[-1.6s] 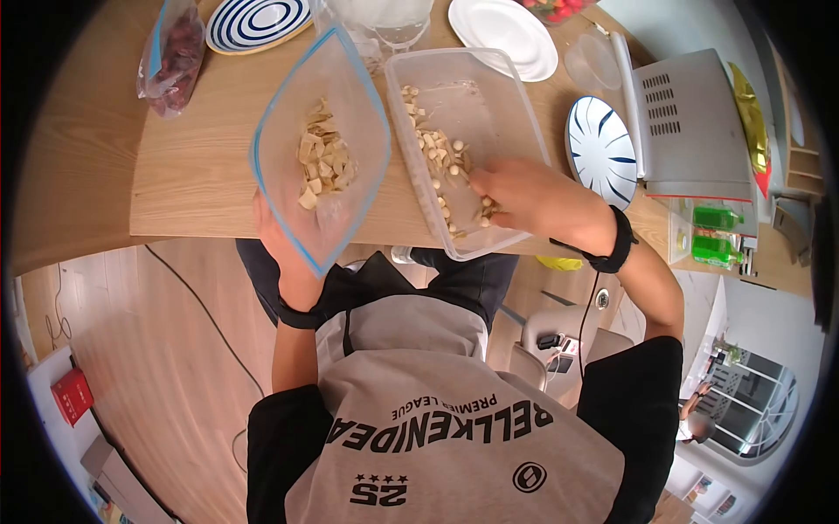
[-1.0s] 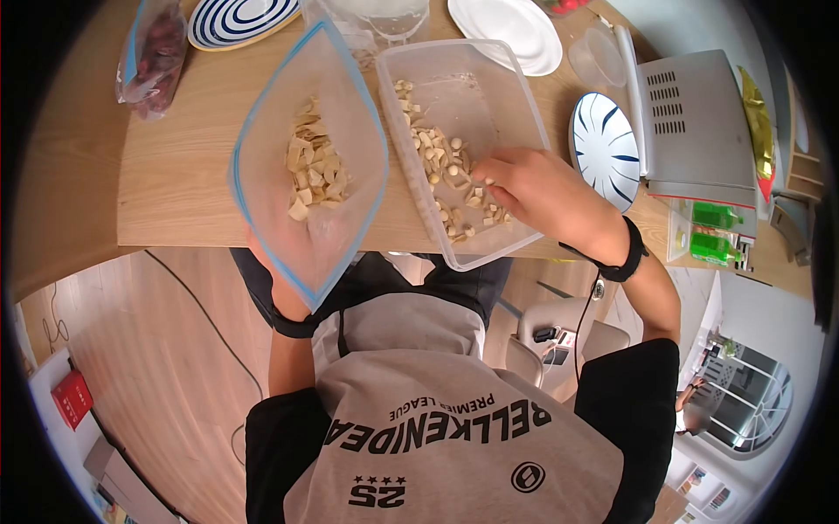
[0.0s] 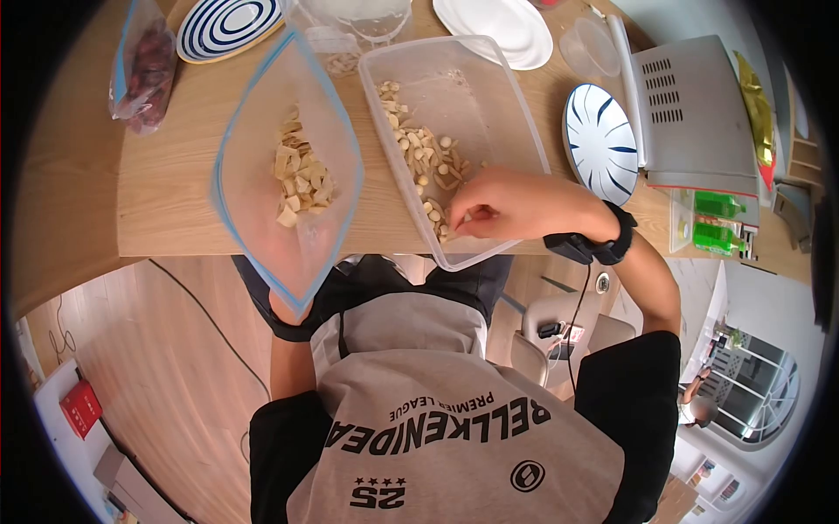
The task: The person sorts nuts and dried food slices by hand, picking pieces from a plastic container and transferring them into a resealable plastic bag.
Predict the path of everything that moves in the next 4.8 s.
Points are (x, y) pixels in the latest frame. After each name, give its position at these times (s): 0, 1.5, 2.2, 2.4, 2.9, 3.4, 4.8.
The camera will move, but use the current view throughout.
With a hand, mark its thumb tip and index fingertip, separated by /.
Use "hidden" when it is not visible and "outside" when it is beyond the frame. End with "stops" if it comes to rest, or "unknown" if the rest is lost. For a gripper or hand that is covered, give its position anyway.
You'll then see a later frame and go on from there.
blue-edged zip bag of pale dried slices: (294, 170) (310, 150) (311, 148) (311, 147) (320, 150) stops
small pale dried slice: hidden hidden (474, 157) (393, 142) hidden hidden hidden
left hand: (318, 197)/(306, 181) (312, 197)/(301, 178) (324, 200)/(287, 171) (326, 200)/(281, 170) stops
right hand: (466, 234)/(457, 231) (472, 206)/(476, 195) (494, 164)/(488, 153) (426, 148)/(410, 126) (371, 126)/(352, 98) (498, 170)/(491, 160) (491, 201)/(492, 194)

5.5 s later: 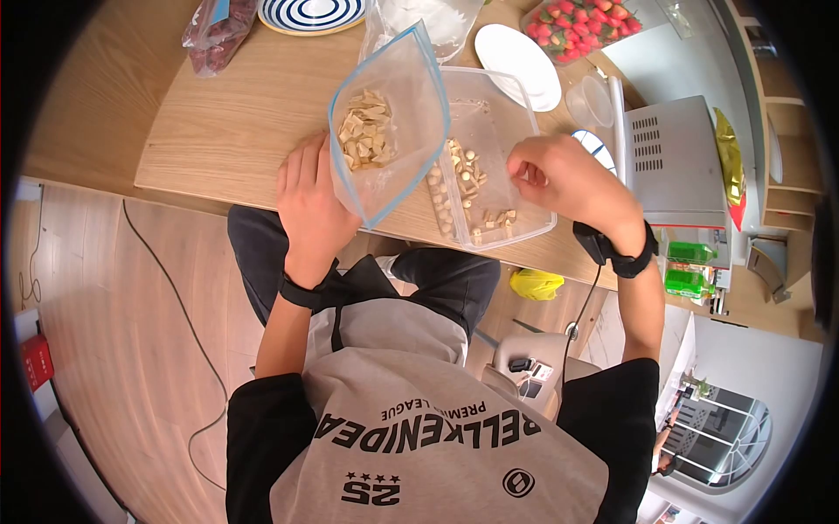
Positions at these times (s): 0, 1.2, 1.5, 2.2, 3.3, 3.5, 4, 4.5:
right hand: (522, 178)/(520, 170) (499, 114)/(490, 95) (513, 213)/(504, 194) (508, 208)/(510, 205) (503, 171)/(497, 162) (500, 219)/(495, 212) (496, 222)/(497, 216) (501, 210)/(504, 200)

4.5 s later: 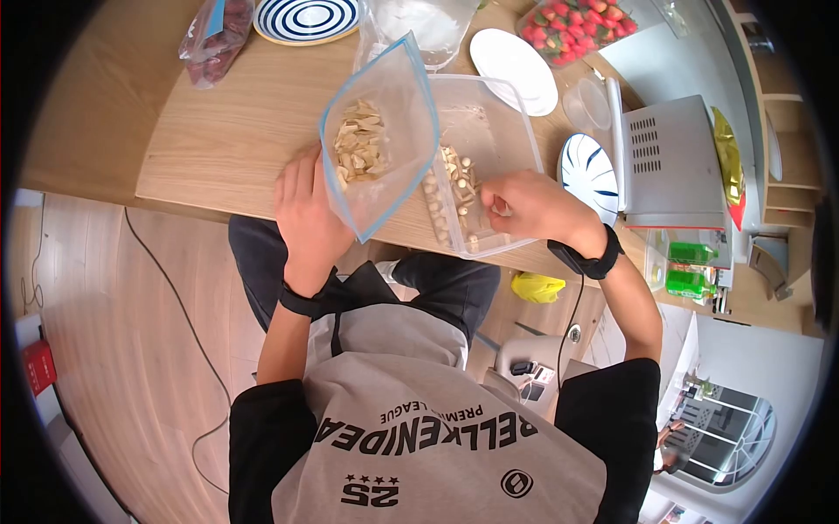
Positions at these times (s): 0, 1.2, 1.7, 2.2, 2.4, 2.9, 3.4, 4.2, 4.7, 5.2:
clear rectangular plastic container: (481, 164) (481, 164) (481, 164) (493, 168) (478, 168) (475, 180) (451, 192) (451, 203) (463, 187) (466, 186)
blue-edged zip bag of pale dried slices: (374, 140) (370, 139) (358, 141) (350, 144) (346, 142) (341, 141) (324, 137) (325, 138) (334, 137) (345, 144)
left hand: (360, 190)/(329, 148) (362, 189)/(330, 148) (362, 193)/(335, 152) (363, 182)/(352, 152) (361, 178)/(349, 153) (364, 176)/(349, 148) (354, 181)/(337, 156) (351, 186)/(343, 157) stops
right hand: (497, 217)/(500, 207) (489, 212)/(486, 208) (493, 115)/(488, 90) (468, 265)/(495, 240) (456, 255)/(476, 239) (500, 279)/(510, 271) (473, 280)/(493, 282) (482, 274)/(518, 272) (503, 255)/(528, 258) (526, 266)/(523, 249)

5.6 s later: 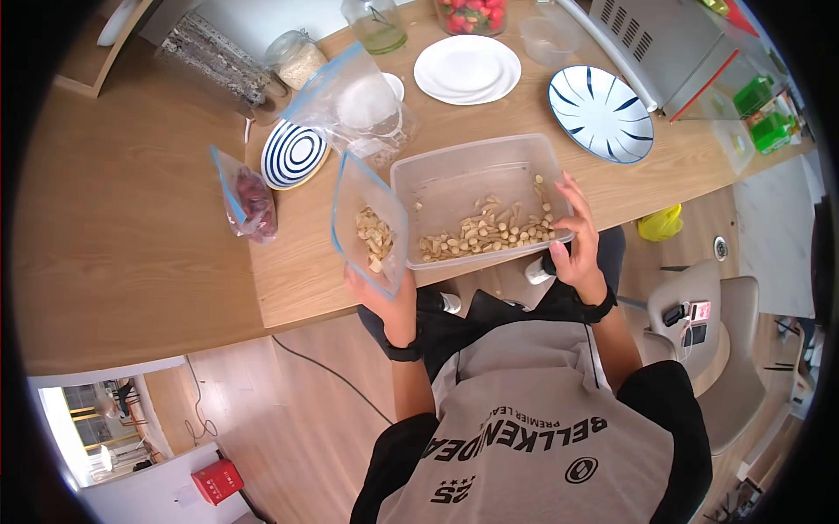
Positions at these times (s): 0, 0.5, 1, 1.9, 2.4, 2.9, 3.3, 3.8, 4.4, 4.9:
blue-edged zip bag of pale dried slices: (371, 229) (340, 207) stops
left hand: (397, 248)/(370, 240) (371, 236)/(334, 218) (505, 326)/(482, 334) (547, 321)/(544, 315) (540, 304)/(541, 288) (539, 292)/(541, 278) (538, 281)/(540, 267) (638, 308)/(639, 291) (581, 302)/(583, 284) (491, 312)/(491, 301)
right hand: (550, 237)/(555, 225) (548, 236)/(556, 223) (548, 237)/(556, 222) (497, 203)/(485, 187) (493, 220)/(485, 214) (492, 228)/(485, 219) (494, 225)/(494, 219) (463, 173)/(458, 165) (382, 212)/(364, 205) (608, 368)/(615, 378)

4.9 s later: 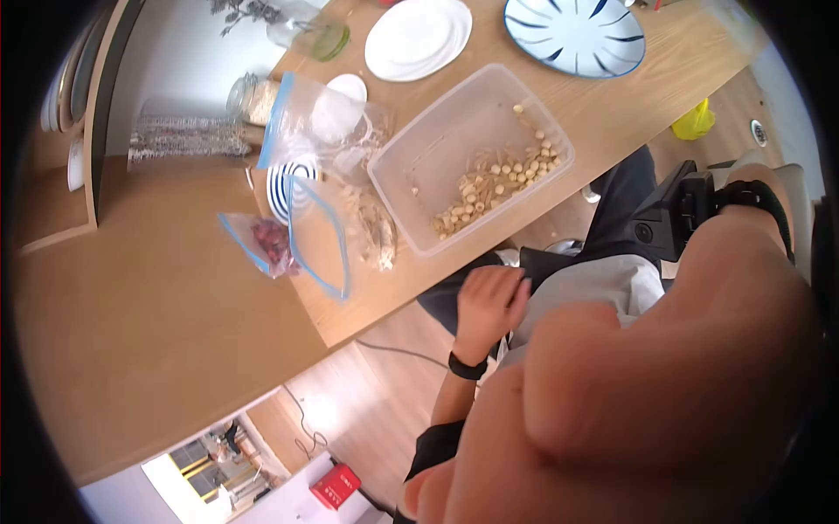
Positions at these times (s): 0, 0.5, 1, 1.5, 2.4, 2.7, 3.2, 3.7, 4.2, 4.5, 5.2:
left hand: (523, 284)/(519, 273) (388, 317)/(396, 317) (352, 286)/(372, 286) (367, 271)/(368, 273) (366, 275)/(366, 274) (366, 275)/(364, 272) (367, 273)/(361, 270) (364, 274)/(361, 270) (363, 273)/(360, 269) (366, 275)/(361, 271) (364, 271)/(365, 275)
right hand: (619, 374)/(622, 392) (629, 408)/(635, 424) (517, 340)/(517, 355) (479, 159)/(465, 152) (462, 163)/(444, 166) (480, 164)/(455, 172) (497, 156)/(471, 168) (505, 150)/(498, 163) (508, 146)/(504, 157) (485, 131)/(474, 147) (491, 152)/(481, 155)

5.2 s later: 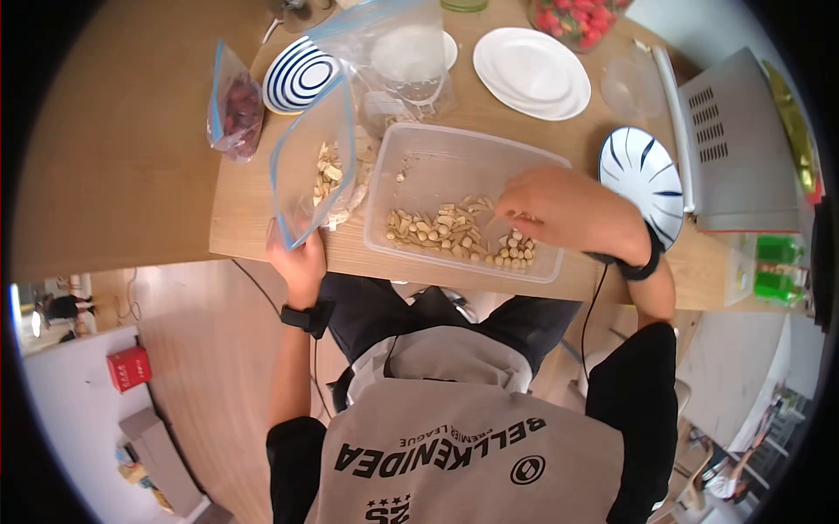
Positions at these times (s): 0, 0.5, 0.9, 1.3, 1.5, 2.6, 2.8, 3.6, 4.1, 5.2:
left hand: (305, 212)/(302, 215) (304, 213)/(305, 227) (303, 216)/(303, 229) (302, 218)/(302, 233) (302, 218)/(301, 231) (302, 215)/(298, 213) (306, 214)/(303, 225) stops
right hand: (517, 225)/(505, 218) (505, 244)/(503, 235) (497, 232)/(492, 228) (312, 162)/(293, 140) (444, 199)/(429, 182) (480, 243)/(474, 231) (481, 242)/(477, 232) (490, 240)/(488, 233) (490, 244)/(491, 237) (320, 152)/(311, 124)

